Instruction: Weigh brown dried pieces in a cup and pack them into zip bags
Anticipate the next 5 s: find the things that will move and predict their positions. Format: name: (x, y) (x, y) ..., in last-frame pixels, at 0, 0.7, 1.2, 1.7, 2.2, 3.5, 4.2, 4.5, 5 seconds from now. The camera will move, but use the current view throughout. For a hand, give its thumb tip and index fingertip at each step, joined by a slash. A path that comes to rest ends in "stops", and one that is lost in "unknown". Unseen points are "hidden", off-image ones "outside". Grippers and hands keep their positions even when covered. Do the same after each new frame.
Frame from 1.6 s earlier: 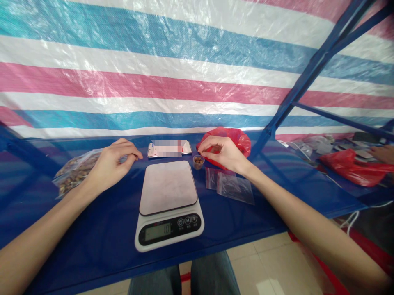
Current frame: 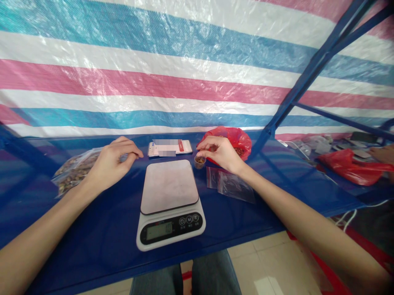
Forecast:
right hand: (194, 153)/(197, 152) (232, 154)/(227, 154) (225, 153)/(217, 153) (222, 140)/(219, 140) (201, 156)/(199, 153) (199, 156)/(199, 146) (203, 158)/(199, 158) (205, 149)/(201, 151) (203, 152)/(201, 150)

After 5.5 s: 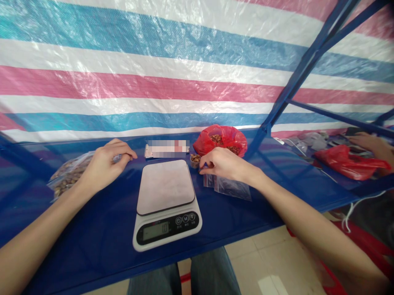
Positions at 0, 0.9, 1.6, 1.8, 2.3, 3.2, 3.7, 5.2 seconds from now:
small clear plastic cup: (195, 161) (195, 161) (195, 161) (195, 161) (195, 161) (196, 160) (168, 175) (165, 181)
right hand: (201, 173)/(200, 172) (198, 153)/(198, 156) (202, 177)/(197, 178) (205, 229)/(194, 225) (198, 222)/(188, 228) (193, 163)/(191, 131) (167, 179)/(159, 136) (212, 167)/(210, 169)

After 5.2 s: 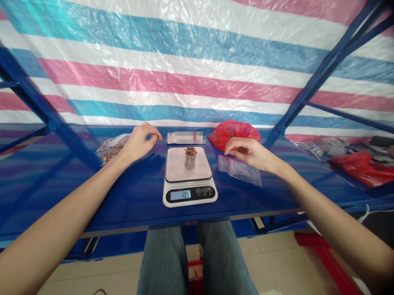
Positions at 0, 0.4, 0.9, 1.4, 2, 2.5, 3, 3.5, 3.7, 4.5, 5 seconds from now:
small clear plastic cup: (191, 156) (191, 156) (191, 156) (191, 156) (191, 156) (191, 155) (186, 136) (180, 132) (173, 131) (207, 140) (214, 154)
clear zip bag: (244, 173) (246, 173) (239, 146) (184, 118) (172, 131) (177, 152) (175, 140) (174, 137) (171, 137) (170, 138) (184, 138)
left hand: (155, 137)/(162, 142) (155, 136)/(161, 141) (167, 120)/(175, 111) (181, 115)/(194, 106) (175, 133)/(177, 130) (180, 141)/(186, 139) (180, 141)/(182, 138) (180, 139)/(180, 130) (178, 138)/(180, 133) (175, 116)/(180, 115) (189, 118)/(187, 133)
right hand: (228, 152)/(226, 154) (234, 171)/(230, 170) (244, 132)/(247, 133) (189, 117)/(182, 122) (190, 135)/(178, 131) (187, 163)/(186, 152) (182, 144)/(182, 135) (180, 137)/(179, 132) (178, 131)/(177, 131) (203, 140)/(207, 142) (201, 128)/(200, 134)

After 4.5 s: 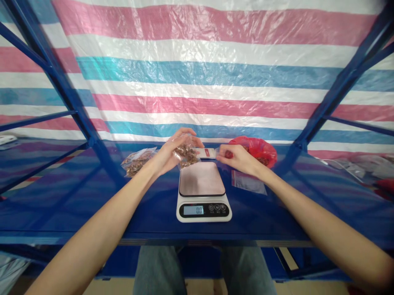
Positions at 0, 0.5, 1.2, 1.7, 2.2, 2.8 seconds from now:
small clear plastic cup: (220, 155) (227, 169) stops
clear zip bag: (187, 153) (198, 155) (204, 155) (204, 159) (209, 164) (207, 161)
left hand: (191, 134)/(195, 133) (203, 136)/(201, 149) (204, 141)/(204, 149) (206, 144)/(205, 150) (213, 148)/(210, 154) (208, 145)/(205, 149)
right hand: (216, 155)/(220, 157) (214, 145)/(213, 149) (213, 144)/(215, 154) (213, 146)/(215, 154) (212, 149)/(215, 158) (212, 147)/(212, 153)

